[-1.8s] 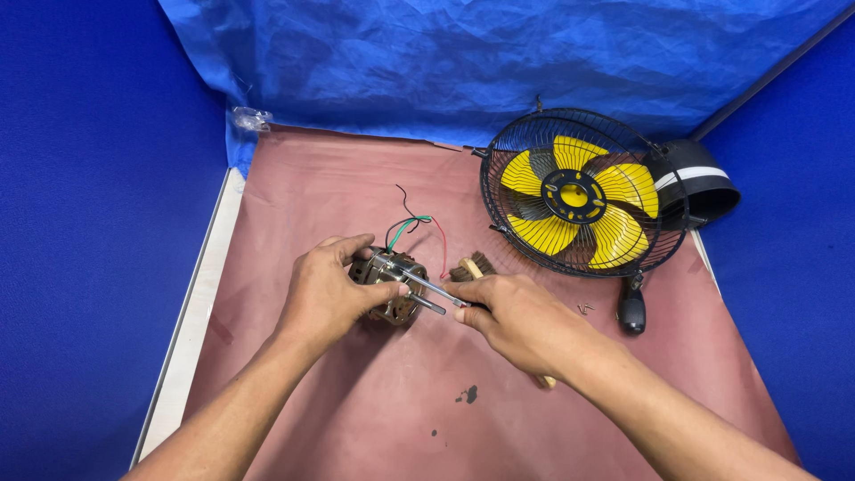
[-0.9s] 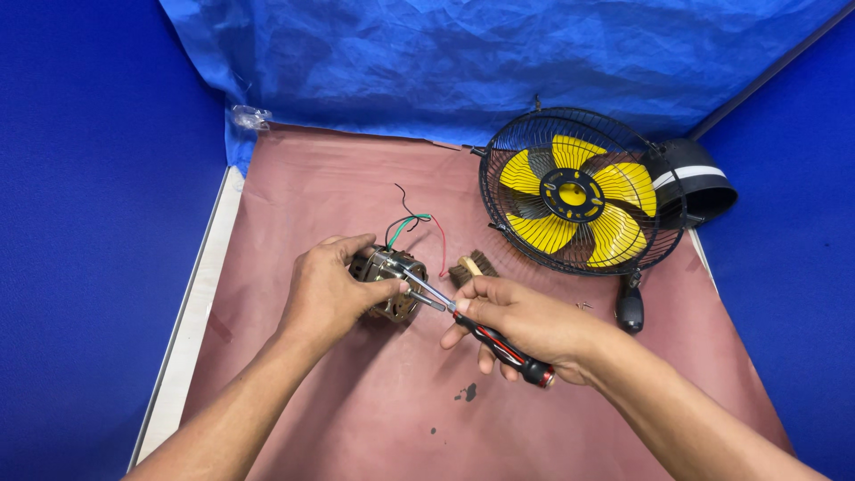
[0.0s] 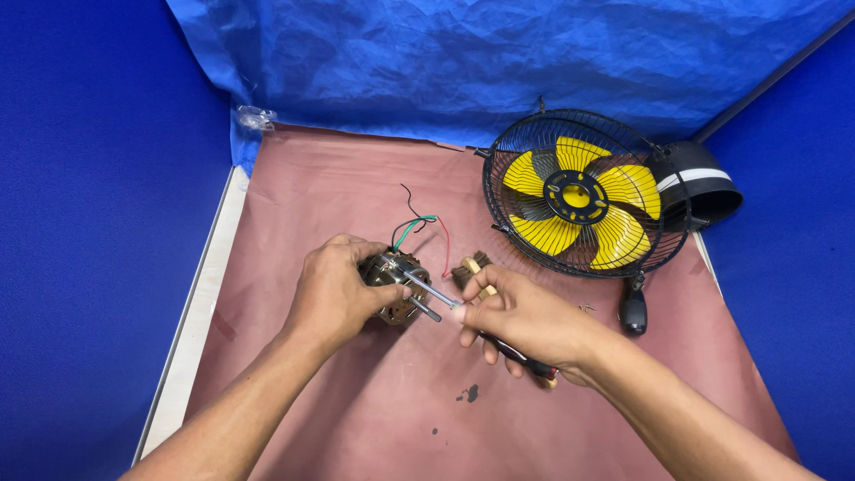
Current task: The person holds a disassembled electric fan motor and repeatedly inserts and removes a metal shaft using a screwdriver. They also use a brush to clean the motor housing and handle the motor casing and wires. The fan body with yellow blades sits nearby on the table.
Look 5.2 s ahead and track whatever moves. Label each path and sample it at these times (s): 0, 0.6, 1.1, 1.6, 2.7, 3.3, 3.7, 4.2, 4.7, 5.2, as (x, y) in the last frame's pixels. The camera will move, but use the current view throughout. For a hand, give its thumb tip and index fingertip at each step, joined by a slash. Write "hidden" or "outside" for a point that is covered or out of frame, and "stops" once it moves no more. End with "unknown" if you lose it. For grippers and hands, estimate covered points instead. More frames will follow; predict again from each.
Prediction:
right hand: (459, 314)/(470, 312) (450, 332)/(458, 323) (452, 331)/(461, 330) (455, 317)/(460, 328) (452, 340)/(467, 327) (458, 322)/(456, 324) (448, 331)/(452, 339) (464, 316)/(454, 342) (454, 327)/(463, 335) (461, 341)/(471, 330)

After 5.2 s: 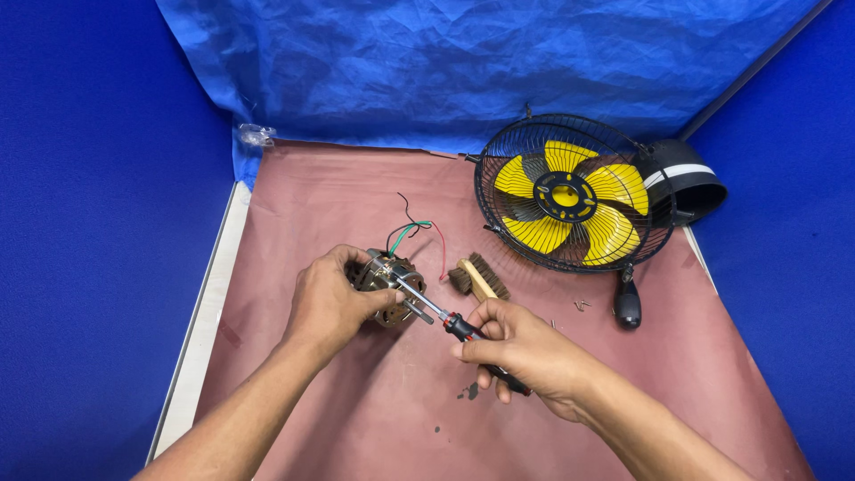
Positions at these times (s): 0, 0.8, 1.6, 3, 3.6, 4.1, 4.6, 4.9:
black and red screwdriver: (458, 327) (458, 325) (458, 322) (469, 311) (463, 331) stops
right hand: (456, 350)/(466, 339) (469, 324)/(461, 350) (472, 327)/(474, 348) (479, 311)/(482, 331) (460, 358)/(479, 350) (467, 352)/(475, 365) (474, 337)/(475, 371) (467, 347)/(477, 351)

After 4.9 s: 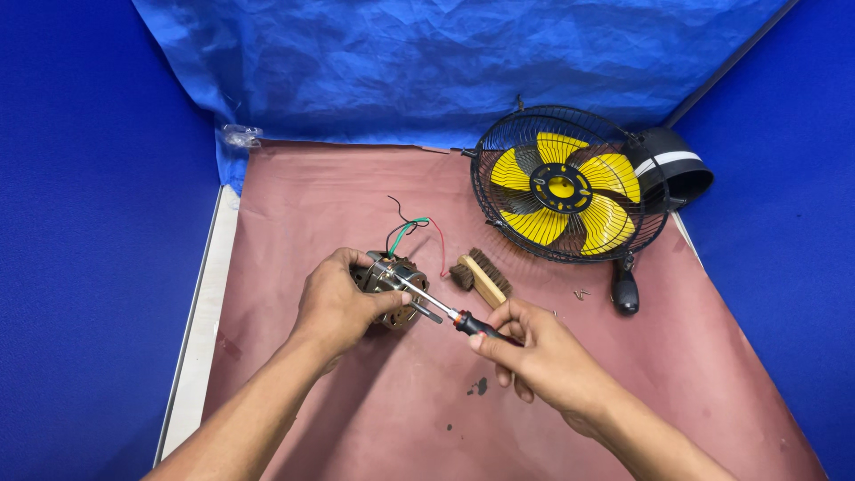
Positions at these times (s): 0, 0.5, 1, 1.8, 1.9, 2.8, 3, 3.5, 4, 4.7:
right hand: (474, 340)/(483, 344) (472, 335)/(485, 322) (478, 317)/(482, 325) (474, 319)/(478, 336) (473, 311)/(471, 337) (461, 334)/(486, 330) (467, 312)/(466, 336) (474, 318)/(475, 340) (466, 317)/(478, 336) (470, 331)/(482, 332)

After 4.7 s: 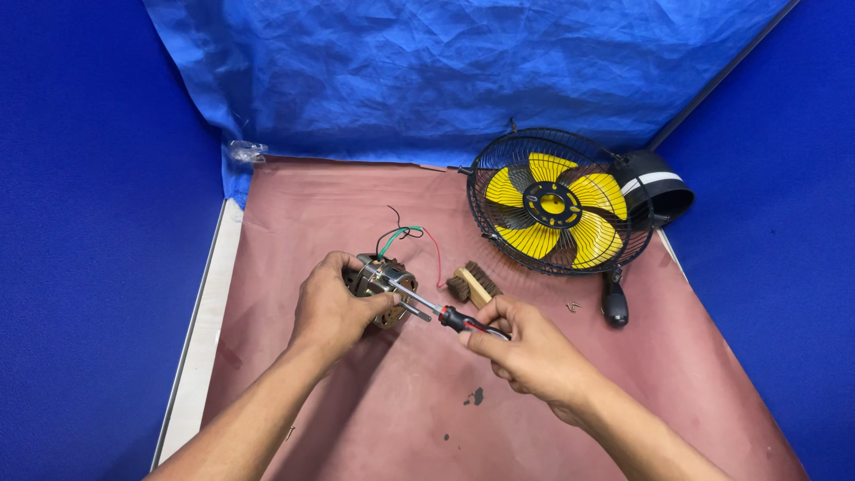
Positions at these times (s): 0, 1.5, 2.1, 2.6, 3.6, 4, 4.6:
left hand: (394, 301)/(359, 272) (393, 300)/(362, 274) (393, 288)/(361, 270) (363, 277)/(365, 271) (377, 274)/(361, 267) (407, 307)/(369, 265) (407, 303)/(371, 271)

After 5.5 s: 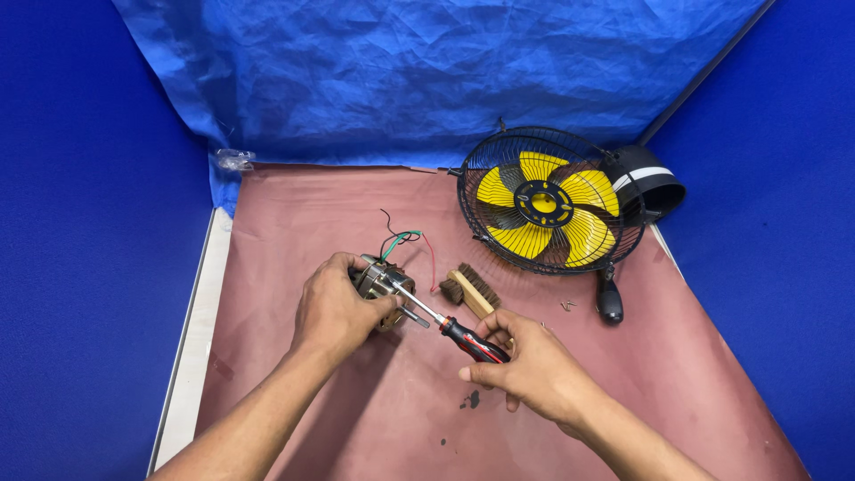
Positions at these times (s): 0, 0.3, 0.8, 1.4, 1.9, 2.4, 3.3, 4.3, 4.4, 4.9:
black and red screwdriver: (452, 329) (452, 323) (454, 320) (453, 319) (452, 311) (454, 317) (450, 320) stops
right hand: (458, 371)/(477, 348) (473, 341)/(469, 352) (470, 323)/(470, 343) (460, 352)/(481, 343) (468, 340)/(488, 328) (466, 340)/(479, 337) (464, 331)/(472, 351) (472, 327)/(470, 356) (453, 349)/(473, 335) (455, 350)/(474, 345)

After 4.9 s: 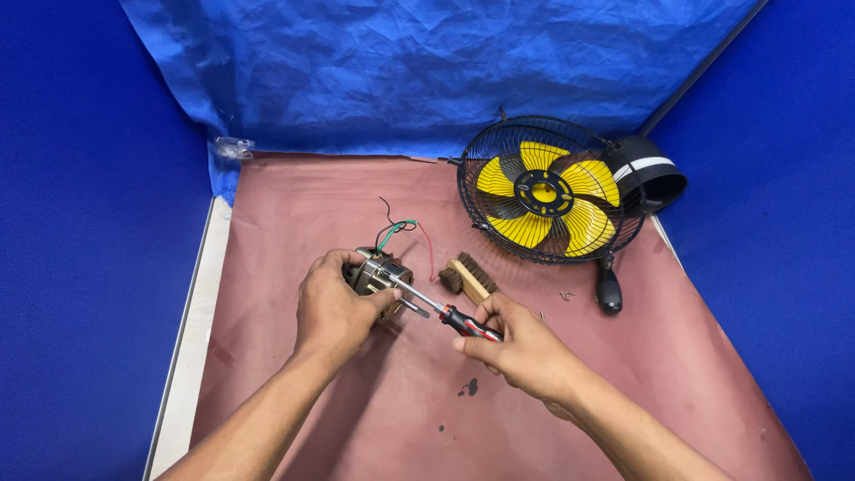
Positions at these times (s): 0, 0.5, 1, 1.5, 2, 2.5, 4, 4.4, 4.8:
right hand: (456, 343)/(475, 338) (465, 327)/(471, 339) (464, 319)/(455, 348) (464, 328)/(468, 334) (469, 327)/(473, 343) (472, 312)/(476, 342) (463, 335)/(482, 331) (470, 334)/(476, 339) (479, 322)/(476, 344)

